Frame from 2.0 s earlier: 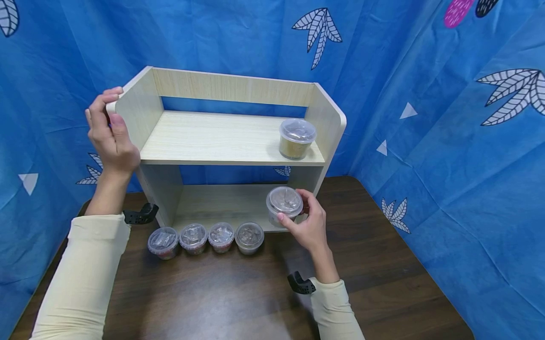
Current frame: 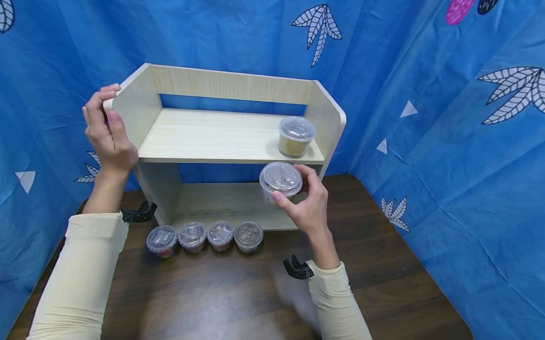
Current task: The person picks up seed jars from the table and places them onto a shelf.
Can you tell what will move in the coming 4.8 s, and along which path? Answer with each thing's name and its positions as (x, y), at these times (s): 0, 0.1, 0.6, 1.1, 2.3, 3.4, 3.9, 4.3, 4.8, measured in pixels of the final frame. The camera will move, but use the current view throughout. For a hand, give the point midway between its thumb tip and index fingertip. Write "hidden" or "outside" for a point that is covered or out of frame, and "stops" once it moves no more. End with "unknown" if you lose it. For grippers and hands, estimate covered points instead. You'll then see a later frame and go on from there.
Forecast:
clear plastic seed jar with lid: (280, 183) (280, 181) (277, 175) (269, 169) (259, 158) (255, 152) (252, 150) (250, 146) (250, 144)
right hand: (285, 178) (284, 176) (282, 170) (274, 163) (264, 151) (259, 145) (255, 143) (254, 140) (255, 137)

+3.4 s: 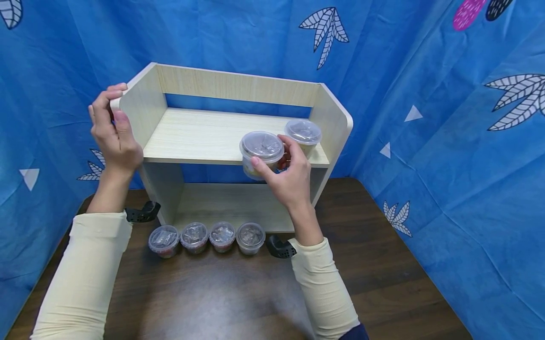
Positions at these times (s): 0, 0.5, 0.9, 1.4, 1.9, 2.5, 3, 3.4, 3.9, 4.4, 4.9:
clear plastic seed jar with lid: (261, 154) (259, 151) (257, 148) (256, 145) (255, 141) (255, 139) stops
right hand: (266, 147) (261, 144) (260, 141) (261, 138) (261, 137) (263, 135) (262, 133) (262, 132) (268, 136) (270, 146) (272, 156)

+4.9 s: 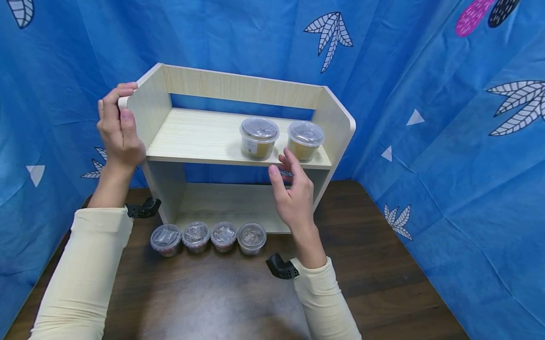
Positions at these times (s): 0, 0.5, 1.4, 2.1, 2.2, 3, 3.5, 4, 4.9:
right hand: (277, 158) (278, 171) (273, 189) (272, 198) (272, 199) (269, 205) (266, 207) (265, 211) (264, 217)

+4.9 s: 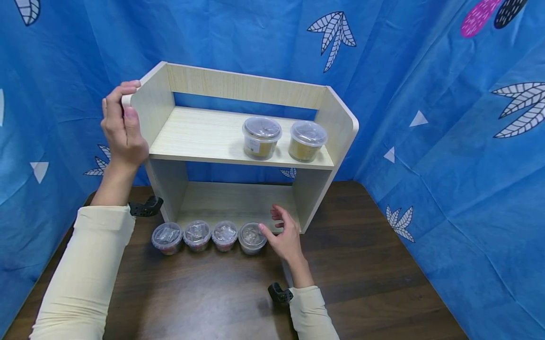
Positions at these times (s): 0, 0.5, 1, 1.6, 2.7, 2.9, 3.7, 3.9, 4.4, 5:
right hand: (265, 216) (263, 219) (261, 222) (259, 225) (258, 231) (257, 232) (255, 236) stops

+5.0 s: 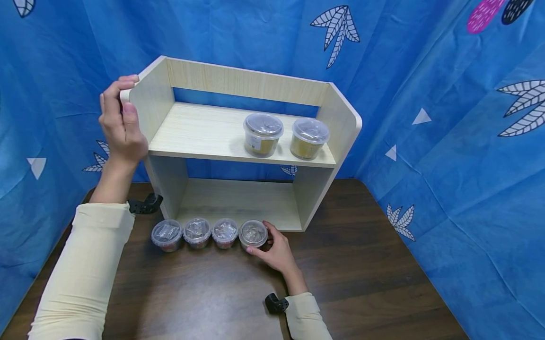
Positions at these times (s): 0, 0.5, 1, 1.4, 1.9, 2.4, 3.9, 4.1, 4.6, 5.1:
clear plastic seed jar with lid: (253, 236) (253, 236) (253, 235) (255, 232) (257, 228) (257, 226) (256, 213) (256, 210) (254, 205) (252, 200)
right hand: (254, 236) (254, 236) (254, 235) (256, 233) (257, 230) (258, 227) (258, 213) (258, 210) (255, 204) (254, 199)

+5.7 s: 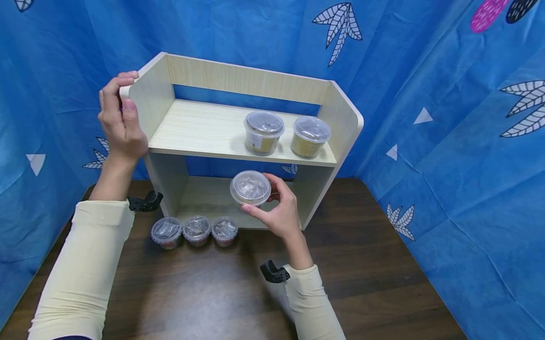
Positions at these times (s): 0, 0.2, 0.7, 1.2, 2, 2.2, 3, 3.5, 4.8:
clear plastic seed jar with lid: (250, 191) (250, 189) (247, 184) (242, 177) (234, 164) (233, 161) (227, 149) (222, 148) (214, 139)
right hand: (253, 190) (252, 188) (250, 182) (246, 175) (238, 162) (237, 159) (230, 147) (224, 148) (220, 133)

